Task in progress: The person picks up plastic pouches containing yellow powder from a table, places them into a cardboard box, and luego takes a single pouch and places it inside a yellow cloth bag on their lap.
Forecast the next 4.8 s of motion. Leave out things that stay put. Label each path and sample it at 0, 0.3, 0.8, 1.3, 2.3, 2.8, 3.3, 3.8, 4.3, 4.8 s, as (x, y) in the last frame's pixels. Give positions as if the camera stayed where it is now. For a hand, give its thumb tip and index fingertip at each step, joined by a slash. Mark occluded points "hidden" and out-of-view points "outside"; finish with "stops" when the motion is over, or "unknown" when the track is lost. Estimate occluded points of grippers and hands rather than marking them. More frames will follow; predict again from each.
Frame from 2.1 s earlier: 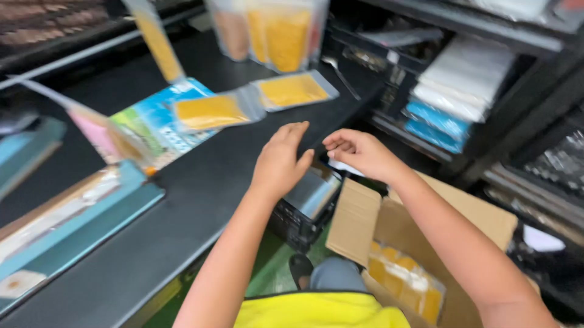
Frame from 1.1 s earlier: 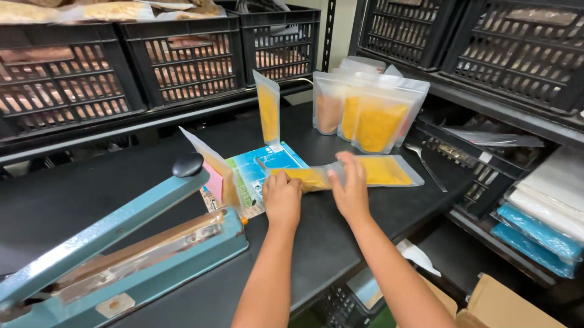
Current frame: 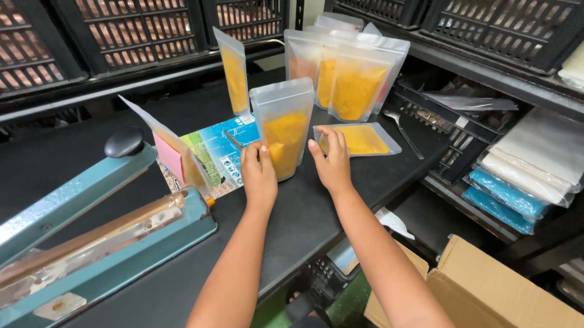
clear pouch of yellow powder: (283, 132) (279, 132) (287, 135) (289, 138) (290, 140) (293, 141) (317, 152) (430, 227) (490, 288) (476, 311)
clear pouch of yellow powder: (360, 139) (360, 139) (360, 139) (362, 141) (360, 162) (373, 181) (397, 203) (497, 236) outside outside
left hand: (262, 147)/(266, 147) (259, 147)/(265, 146) (296, 163)/(281, 147) (287, 147)/(285, 155) (299, 164)/(286, 158) (302, 165)/(291, 157) (324, 178)/(313, 172) (415, 253)/(393, 239) (469, 308)/(448, 297) outside/(444, 292)
right hand: (310, 140)/(317, 128) (308, 141)/(316, 129) (306, 163)/(310, 142) (318, 154)/(338, 132) (361, 176)/(405, 154) (379, 191)/(402, 196) (397, 231)/(407, 205) (479, 271)/(499, 235) outside/(564, 327) outside

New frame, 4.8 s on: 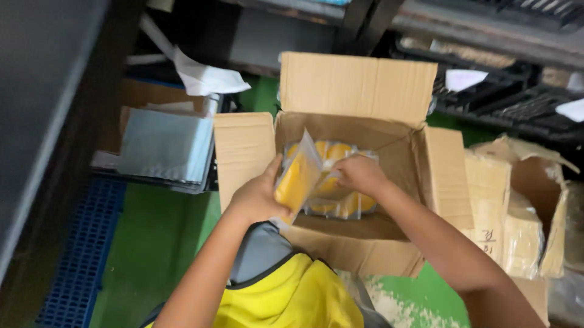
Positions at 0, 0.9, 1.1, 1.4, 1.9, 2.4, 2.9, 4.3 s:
clear pouch of yellow powder: (297, 179) (293, 154) (302, 160) (312, 160) (326, 174) (316, 141) (319, 139) hidden
clear pouch of yellow powder: (328, 180) (296, 149) (297, 153) (294, 129) (294, 129) (294, 129) (294, 129) hidden
left hand: (292, 216)/(279, 156) (289, 174)/(291, 148) (293, 179)/(299, 147) (302, 184)/(308, 146) (310, 164)/(313, 134) (306, 164)/(310, 153) (308, 167)/(315, 138) outside
right hand: (337, 182)/(337, 174) (309, 181)/(303, 166) (308, 176)/(301, 169) (331, 138)/(327, 131) (320, 174)/(321, 170) (313, 151)/(314, 140) (307, 161)/(312, 141) (62, 160)/(10, 68)

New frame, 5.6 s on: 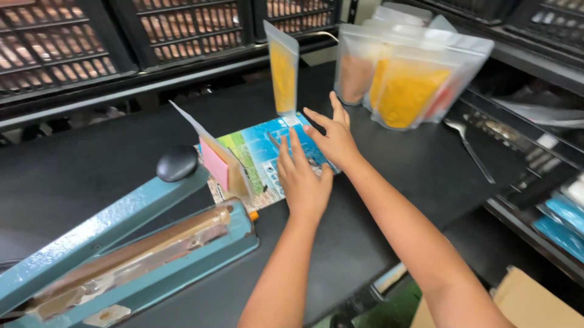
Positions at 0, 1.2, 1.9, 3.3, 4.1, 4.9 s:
clear pouch of yellow powder: (284, 71) (284, 71) (355, 151) (311, 164) (333, 174) (342, 198)
clear pouch of yellow powder: (409, 89) (409, 89) (409, 89) (411, 91) (417, 174) (437, 178)
left hand: (325, 169)/(290, 130) (283, 141)/(269, 110) (370, 189)/(351, 152) (341, 195)/(324, 180) (356, 206)/(342, 182) (364, 216)/(351, 197)
right hand: (306, 128)/(304, 110) (294, 115)/(288, 104) (378, 181)/(376, 173) (400, 120)/(410, 113) (387, 197)/(390, 176) (414, 106)/(429, 91)

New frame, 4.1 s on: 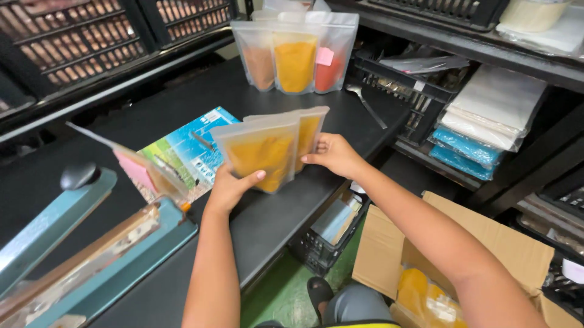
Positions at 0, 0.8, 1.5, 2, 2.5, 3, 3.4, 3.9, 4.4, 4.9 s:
clear pouch of yellow powder: (260, 155) (269, 170) (265, 167) (264, 164) (269, 167) (342, 202) (416, 244) (442, 255) (432, 247) (442, 253)
clear pouch of yellow powder: (308, 135) (311, 134) (307, 132) (312, 140) (305, 126) (411, 169) (474, 214) hidden hidden hidden
clear pouch of yellow powder: (295, 60) (295, 60) (296, 68) (325, 120) (322, 122) (402, 156) (468, 231) (465, 296) (439, 312) hidden
left hand: (271, 174)/(259, 158) (276, 179)/(268, 168) (263, 175)/(262, 162) (275, 176)/(267, 169) (288, 187)/(275, 176) (361, 227)/(343, 219) (427, 266)/(411, 252) (444, 270)/(430, 267) (433, 262)/(421, 263) (437, 273)/(418, 271)
right hand: (300, 160)/(301, 144) (315, 80)/(324, 64) (306, 70)/(313, 68) (329, 119)/(333, 115) (308, 168)/(319, 141) (383, 203)/(394, 179) (454, 266)/(463, 246) (472, 317)/(475, 302) (440, 310)/(440, 307) (426, 295)/(424, 298)

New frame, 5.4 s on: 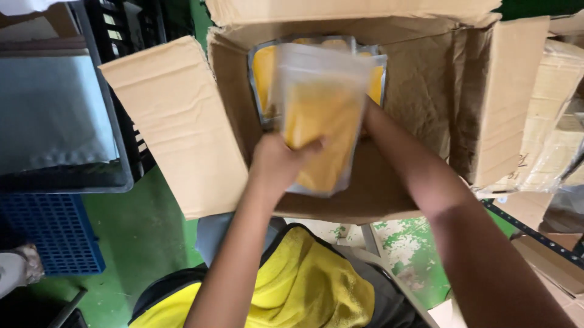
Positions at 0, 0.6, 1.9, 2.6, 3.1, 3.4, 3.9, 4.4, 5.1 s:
clear pouch of yellow powder: (321, 121) (306, 103) (306, 109) (312, 130) (308, 135) hidden hidden hidden hidden
clear pouch of yellow powder: hidden (359, 104) (360, 69) (360, 69) (360, 69) (360, 69) hidden hidden hidden
left hand: (331, 142)/(312, 148) (315, 127)/(304, 123) (318, 125)/(305, 123) (324, 127)/(289, 97) (324, 128)/(298, 98) (333, 144)/(325, 105) outside unknown
right hand: (313, 85)/(304, 93) (366, 128)/(363, 90) (342, 74)/(315, 77) (359, 116)/(370, 116) (361, 141)/(366, 137) (342, 135)/(352, 134) outside/(166, 321) unknown

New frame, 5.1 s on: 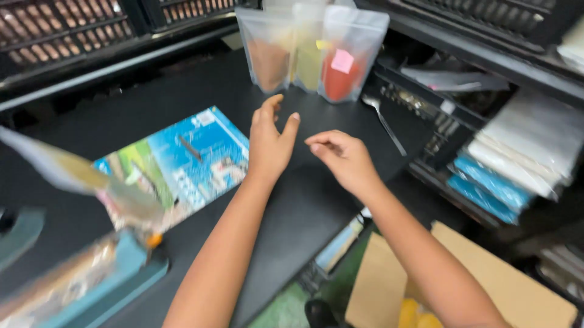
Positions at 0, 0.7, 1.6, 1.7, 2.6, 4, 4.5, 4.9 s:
clear pouch of brown powder: (268, 55) (267, 42) (234, 49) (233, 50) (234, 55) stops
clear pouch of green powder: (310, 55) (310, 55) (310, 55) (310, 55) (310, 55) (344, 48) (350, 47) (353, 57)
pouch of red powder with pink note: (347, 60) (347, 60) (347, 60) (347, 60) (347, 60) (368, 69) (367, 70) (374, 72)
clear pouch of pale yellow powder: hidden (278, 27) (278, 27) (278, 27) (278, 27) (278, 27) (281, 27) (265, 18)
left hand: (295, 117)/(281, 97) (291, 65)/(237, 39) (257, 71)/(209, 55) (257, 72)/(209, 56) (295, 74)/(285, 50) (303, 78)/(305, 66) (299, 79)/(280, 59) (294, 77)/(280, 58)
right hand: (312, 146)/(308, 141) (289, 88)/(285, 81) (288, 98)/(284, 85) (289, 98)/(285, 85) (304, 84)/(300, 75) (319, 67)/(318, 47) (311, 67)/(335, 51) (323, 73)/(346, 56)

